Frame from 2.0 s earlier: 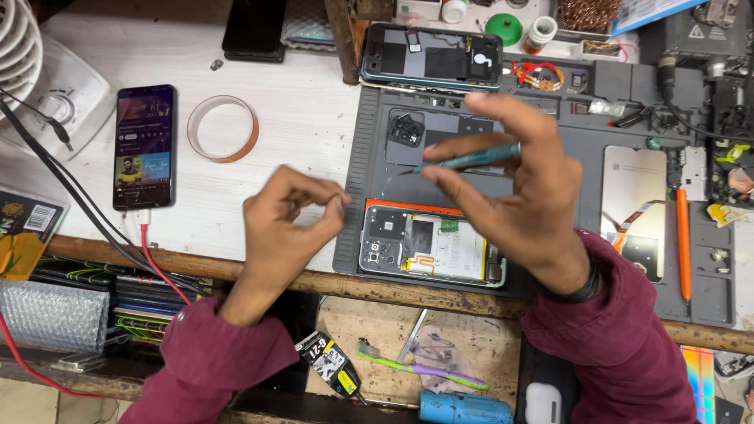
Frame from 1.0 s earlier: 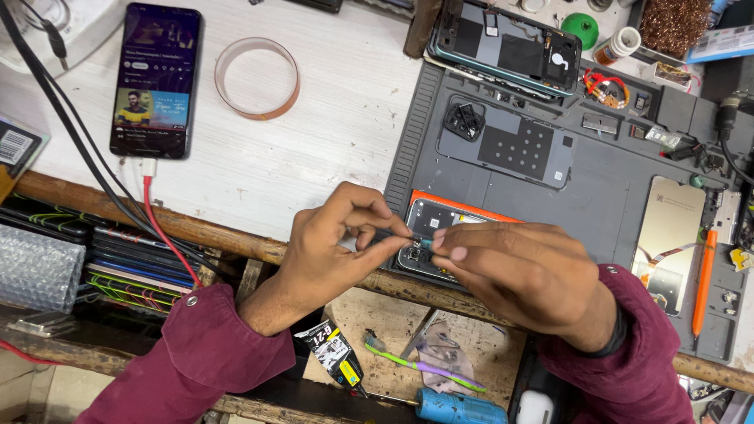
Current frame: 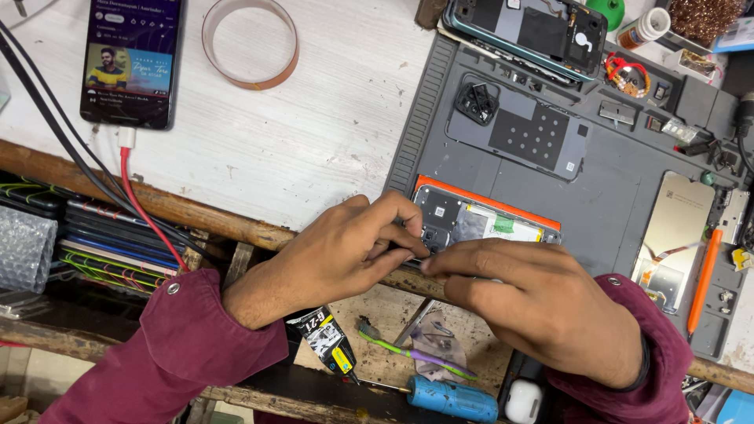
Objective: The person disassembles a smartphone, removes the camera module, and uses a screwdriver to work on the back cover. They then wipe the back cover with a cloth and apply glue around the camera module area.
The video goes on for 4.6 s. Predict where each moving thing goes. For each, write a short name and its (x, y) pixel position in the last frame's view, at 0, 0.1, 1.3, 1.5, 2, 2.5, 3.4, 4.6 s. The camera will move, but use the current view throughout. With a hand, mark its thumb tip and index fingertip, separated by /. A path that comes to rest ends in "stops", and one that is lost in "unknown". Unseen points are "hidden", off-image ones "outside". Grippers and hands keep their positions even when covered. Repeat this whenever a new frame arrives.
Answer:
teal precision screwdriver: hidden hidden (458, 269) (457, 268) (618, 283) outside (696, 194) (681, 188)
grey phone back cover: (518, 127) (518, 127) (518, 127) (518, 127) (518, 127) (518, 127) (536, 130) (552, 117)
left hand: (411, 258)/(408, 226) (411, 258)/(408, 227) (390, 219)/(388, 175) (388, 211)/(381, 167) (420, 256)/(419, 177) (458, 167)/(469, 135) (492, 190)/(500, 174) (452, 145)/(467, 142)
right hand: (466, 315)/(444, 285) (456, 292)/(449, 275) (437, 291)/(446, 227) (436, 282)/(439, 216) outside outside (620, 194)/(651, 173) (618, 192)/(643, 178)

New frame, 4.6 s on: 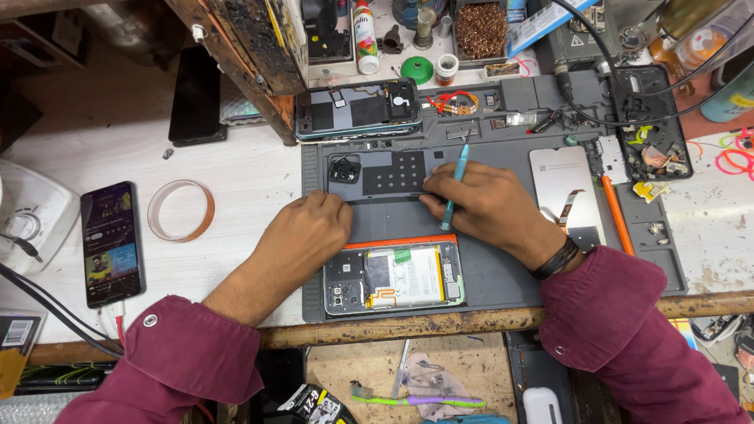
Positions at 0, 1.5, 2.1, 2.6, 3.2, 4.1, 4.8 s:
teal precision screwdriver: (457, 179) (479, 178) (540, 228) (519, 236) (493, 241) (471, 255) (472, 264)
grey phone back cover: (389, 173) (387, 192) stops
left hand: (321, 223)/(328, 216) (330, 241)/(329, 241) (356, 189)/(344, 202) (403, 226)/(410, 213) (408, 235)/(409, 222) (422, 262)/(425, 227) (423, 271)/(428, 221)
right hand: (426, 200)/(430, 184) (441, 187)/(442, 158) (505, 210)/(514, 187) (494, 234)/(543, 201) (475, 252)/(508, 227) (465, 269)/(494, 241) (465, 280)/(495, 246)

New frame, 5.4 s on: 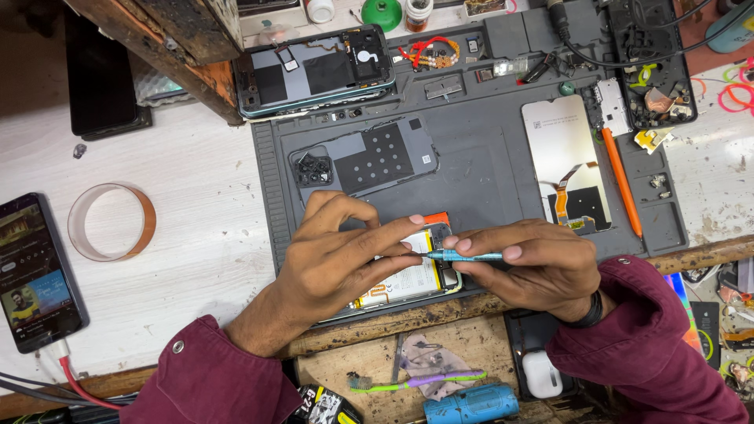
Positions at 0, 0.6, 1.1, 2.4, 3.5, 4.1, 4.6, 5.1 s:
teal precision screwdriver: (471, 257) (490, 240) (471, 233) (466, 215) (467, 224) (477, 225) (479, 230) (488, 234)
opened smartphone with exposed battery: (384, 273) (384, 273) (384, 273) (384, 273) (403, 315) (380, 285) (365, 281) (365, 281)
left hand: (416, 269)/(415, 217) (430, 244)/(448, 186) (405, 242)/(433, 189) (333, 241)/(336, 219) (405, 252)/(405, 242) (424, 344)/(420, 332) (383, 254)/(380, 242) (356, 233)/(353, 219)
right hand: (465, 266)/(507, 243) (466, 244)/(483, 223) (461, 243)/(468, 218) (454, 228)/(457, 173) (447, 235)/(459, 205) (454, 236)/(473, 206) (458, 245)/(466, 199) (470, 240)/(498, 203)

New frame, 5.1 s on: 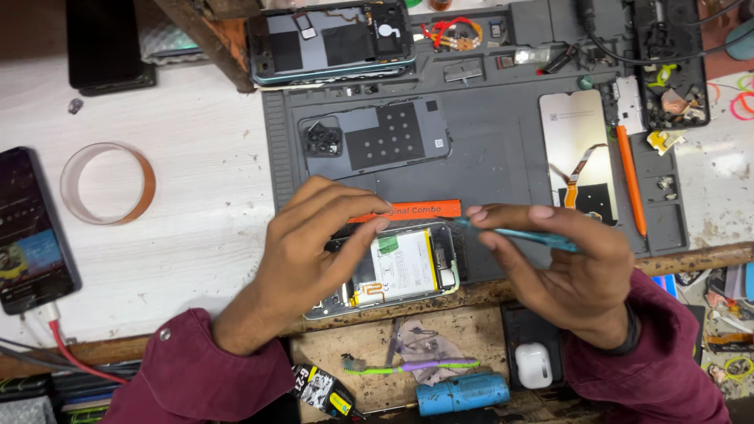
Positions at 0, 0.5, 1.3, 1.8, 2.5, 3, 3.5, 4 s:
teal precision screwdriver: (516, 233) (543, 215) (487, 237) (476, 277) (455, 277) (490, 252) (493, 246) (496, 241)
opened smartphone with exposed battery: (379, 271) (383, 271) (380, 266) (373, 263) (373, 263) (373, 263) (365, 258) (359, 264)
left hand: (381, 223)/(380, 208) (366, 331)/(365, 216) (338, 230)/(331, 226) (403, 272)/(402, 258) (425, 276)/(415, 260) (417, 262)/(448, 243) (424, 250)/(439, 225) (426, 285)/(429, 229)
right hand: (493, 238)/(533, 203) (517, 211)/(516, 170) (465, 255)/(462, 208) (504, 298)/(534, 285) (492, 292)/(498, 282) (490, 266)/(494, 236) (473, 262)/(494, 257) (481, 249)/(491, 231)

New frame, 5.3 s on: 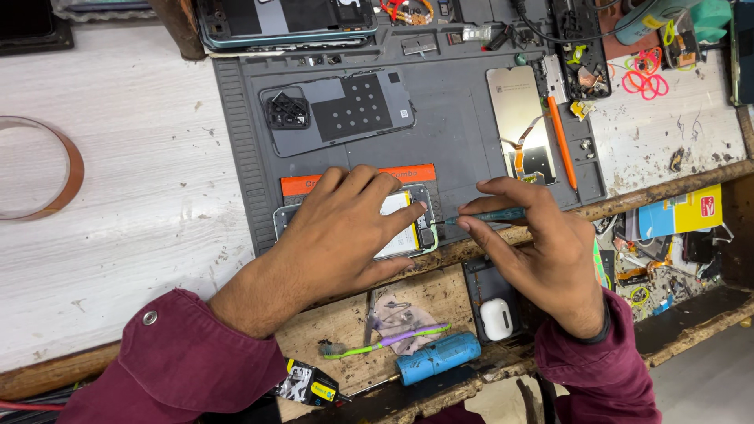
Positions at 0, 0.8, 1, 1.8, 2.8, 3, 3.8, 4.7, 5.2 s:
teal precision screwdriver: (489, 217) (485, 219) (482, 217) (492, 237) (484, 234) (482, 235) (484, 242) (483, 228) (480, 227)
opened smartphone with exposed battery: (357, 230) (357, 232) (356, 233) (353, 227) (356, 222) (357, 222) (357, 227) (356, 214) (357, 210)
left hand: (409, 270)/(418, 211) (406, 271)/(418, 212) (407, 272)/(418, 213) (401, 262)/(431, 232) (403, 257)/(429, 234) (406, 255)/(430, 233) (396, 261)/(422, 230) (396, 242)/(419, 226) (400, 243)/(420, 227)
right hand: (469, 224)/(493, 186) (452, 228)/(472, 199) (452, 230)/(467, 189) (467, 244)/(497, 195) (469, 244)/(484, 206) (461, 248)/(480, 226) (461, 252)/(468, 216) (462, 232)/(487, 180) (459, 234)/(483, 188)

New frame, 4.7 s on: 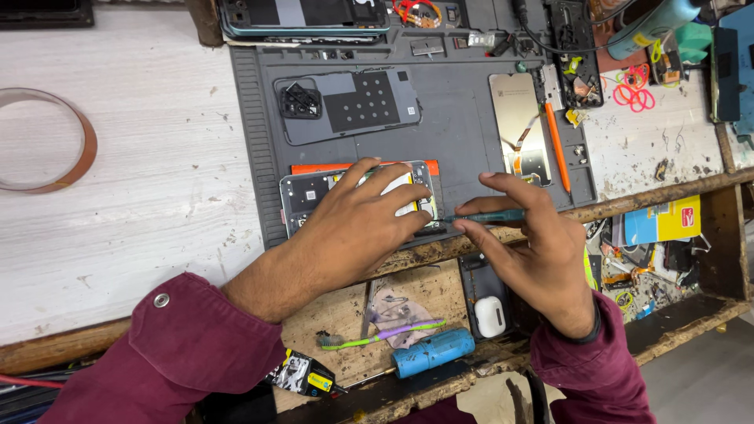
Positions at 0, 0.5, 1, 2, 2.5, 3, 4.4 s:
teal precision screwdriver: (485, 217) (483, 216) (470, 217) (458, 223) (456, 229) (448, 223) (480, 235)
grey phone back cover: (349, 104) (349, 104) (349, 104) (340, 104) (359, 99) (368, 105) (368, 105)
left hand: (398, 232)/(421, 217) (401, 233)/(421, 218) (401, 233)/(422, 214) (287, 133)/(281, 92) (308, 134)/(303, 91) (276, 142)/(277, 129) (395, 219)/(379, 193)
right hand: (464, 221)/(491, 170) (461, 223)/(487, 178) (447, 227)/(462, 205) (446, 236)/(454, 187) (439, 243)/(444, 201) (442, 241)/(446, 191) (476, 250)/(537, 230)

